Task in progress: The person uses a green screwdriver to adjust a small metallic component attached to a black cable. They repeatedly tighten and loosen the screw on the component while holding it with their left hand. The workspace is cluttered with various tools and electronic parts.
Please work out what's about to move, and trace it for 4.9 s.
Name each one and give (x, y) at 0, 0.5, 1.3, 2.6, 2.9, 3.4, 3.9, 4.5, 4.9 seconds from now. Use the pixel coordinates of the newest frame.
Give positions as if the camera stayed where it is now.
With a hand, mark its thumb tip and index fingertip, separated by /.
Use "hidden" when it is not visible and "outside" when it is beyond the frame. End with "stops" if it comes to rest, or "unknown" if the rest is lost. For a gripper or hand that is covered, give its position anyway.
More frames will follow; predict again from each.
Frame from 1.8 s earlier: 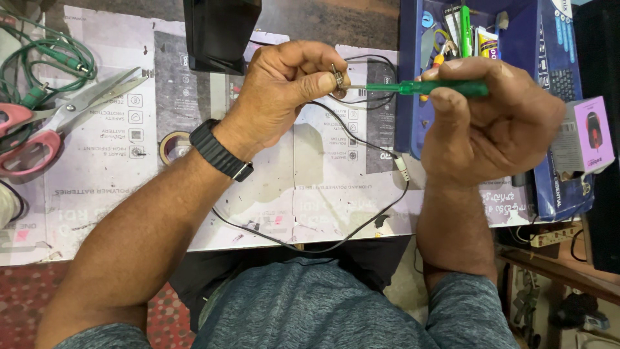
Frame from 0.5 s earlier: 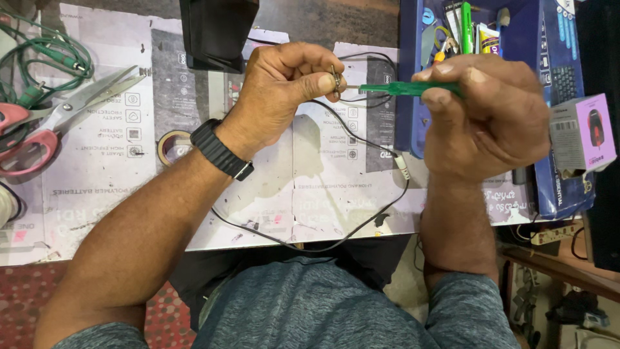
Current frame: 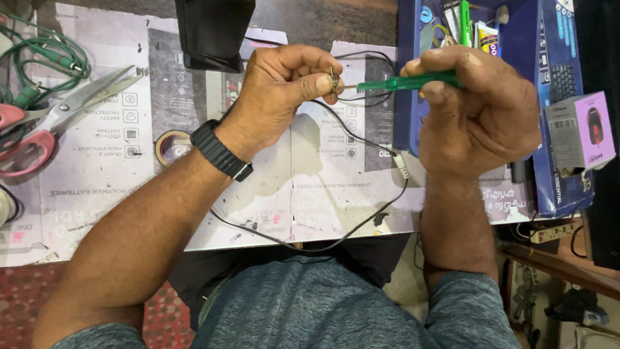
dark green screwdriver: (405, 83) (402, 80) (424, 80) (368, 83) (372, 84) (386, 110) (384, 118) stops
small metal connector: (333, 82) (333, 83) (331, 65) (339, 72) (338, 73) (328, 79) (332, 86) stops
left hand: (331, 82)/(339, 70) (332, 83)/(339, 73) (327, 66)/(331, 55) (338, 76)/(340, 65) (336, 74)/(339, 63) (316, 67)/(322, 61) (320, 76)/(323, 69) (322, 77)/(327, 75) (323, 76)/(329, 76)
right hand: (434, 90)/(468, 64) (428, 89)/(465, 59) (393, 66)/(398, 49) (336, 80)/(344, 77) (336, 84)/(342, 80) (326, 97)/(341, 81) (331, 96)/(342, 84) (332, 92)/(344, 87) (334, 92)/(346, 87)

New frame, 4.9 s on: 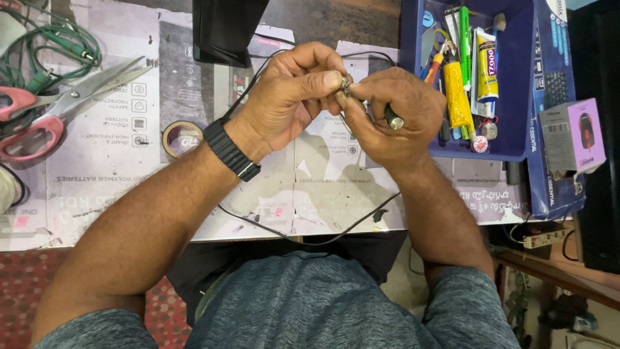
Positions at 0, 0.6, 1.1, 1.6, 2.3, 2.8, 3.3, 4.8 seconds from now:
dark green screwdriver: (392, 118) (393, 115) (396, 113) (393, 108) (391, 88) (410, 110) hidden (536, 89)
small metal connector: (345, 85) (346, 85) (347, 81) (345, 69) (347, 73) (343, 65) (339, 76) (324, 83)
left hand: (334, 75)/(339, 75) (334, 75)/(339, 76) (335, 69)/(338, 67) (339, 63)/(348, 56) (344, 70)/(349, 59) (339, 62)/(348, 54) (337, 73)/(339, 62) (321, 83)/(321, 77)
right hand: (343, 91)/(356, 86) (344, 89)/(356, 87) (341, 91)/(355, 84) (341, 84)/(353, 82) (348, 76)/(352, 80) (394, 63)/(378, 77) unknown

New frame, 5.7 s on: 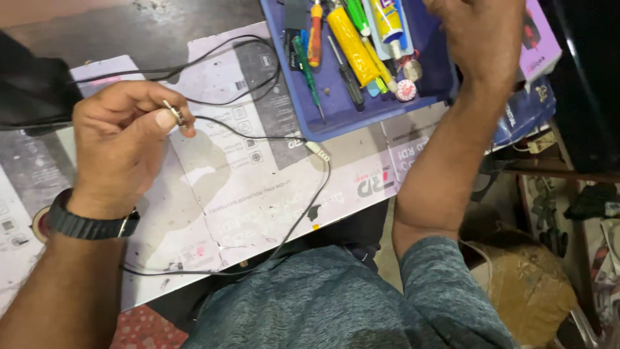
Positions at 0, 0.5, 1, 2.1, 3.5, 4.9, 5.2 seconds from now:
lime green precision screwdriver: hidden hidden hidden hidden (244, 78) (228, 96) (233, 90)
small metal connector: (176, 114) (180, 115) (179, 114) (205, 92) (172, 102) (188, 103) (189, 102)
left hand: (168, 119)/(172, 109) (173, 116)/(176, 109) (172, 116)/(175, 109) (196, 91)/(203, 77) (156, 101)/(172, 83) (180, 101)/(182, 86) (179, 102)/(185, 85)
right hand: outside (363, 50)/(376, 34) (340, 51)/(365, 24) (420, 68)/(436, 61) (247, 71)/(278, 27) (256, 88)/(258, 63) (261, 82)/(283, 54)

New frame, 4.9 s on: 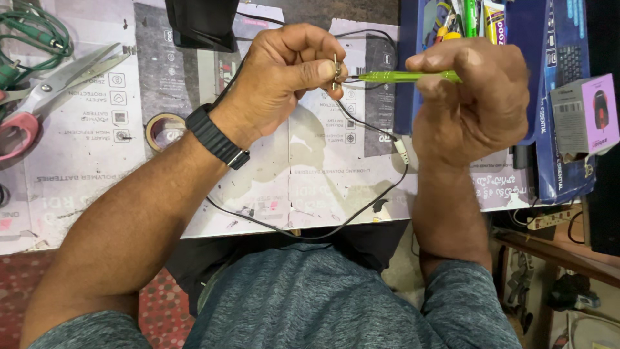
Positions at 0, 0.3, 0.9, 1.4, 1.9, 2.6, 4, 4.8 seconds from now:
lime green precision screwdriver: (407, 77) (411, 73) (411, 73) (409, 69) (406, 71) (401, 75) (398, 70) (402, 64)
small metal connector: (336, 72) (337, 72) (337, 64) (338, 60) (337, 59) (334, 57) (331, 54) (339, 57)
left hand: (332, 68)/(338, 56) (332, 69)/(340, 56) (330, 60)/(341, 51) (333, 57)/(343, 47) (334, 58)/(343, 51) (331, 57)/(339, 49) (326, 50)/(334, 44) (332, 56)/(341, 50)
right hand: (429, 79)/(473, 58) (439, 75)/(492, 58) (441, 75)/(493, 64) (439, 67)/(488, 62) (437, 71)/(483, 66) (432, 81)/(474, 67) (424, 88)/(454, 71) (423, 72)/(476, 44)

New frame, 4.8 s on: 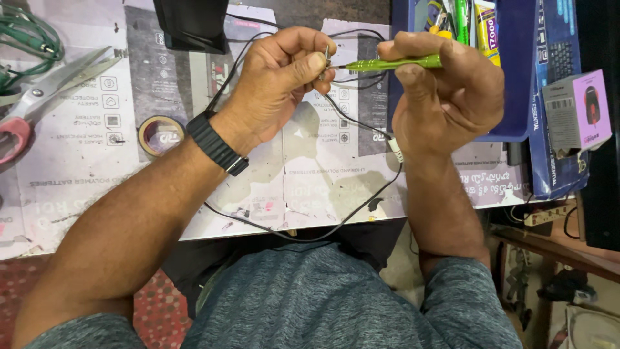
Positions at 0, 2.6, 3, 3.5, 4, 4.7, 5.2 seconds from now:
lime green precision screwdriver: (389, 64) (442, 113) (433, 70) (413, 70) (412, 68) (404, 87) (404, 87)
small metal connector: (327, 58) (308, 81) (312, 50) (313, 50) (311, 46) (311, 33) (316, 35)
black cable with white sleeve: (395, 149) (292, 263) (277, 243) stops
left hand: (320, 57)/(330, 51) (299, 51)/(308, 50) (300, 40)/(314, 31) (306, 38)/(316, 32) (300, 33)/(310, 26) (296, 25)/(298, 15) (299, 28)/(298, 16)
right hand: (410, 71)/(459, 42) (383, 108)/(381, 103) (367, 59)/(369, 57) (354, 65)/(357, 71) (362, 68)/(357, 79) (351, 71)/(358, 80) (353, 68)/(359, 79)

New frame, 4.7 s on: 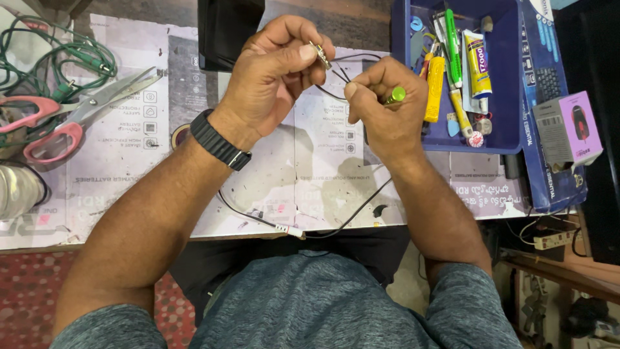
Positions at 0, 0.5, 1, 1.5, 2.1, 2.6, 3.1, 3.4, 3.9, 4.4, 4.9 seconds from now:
small metal connector: (321, 54) (325, 56) (326, 58) (329, 63) (330, 64) (330, 65) (332, 66) (332, 68) (332, 68) stops
left hand: (310, 49)/(312, 42) (312, 51)/(311, 43) (314, 54)/(313, 48) (318, 59)/(317, 52) (319, 63)/(319, 54) (320, 63)/(319, 56) (320, 63)/(321, 56) (319, 64)/(321, 58) (319, 62)/(322, 59) (320, 65)/(322, 61) (324, 69)/(325, 64)

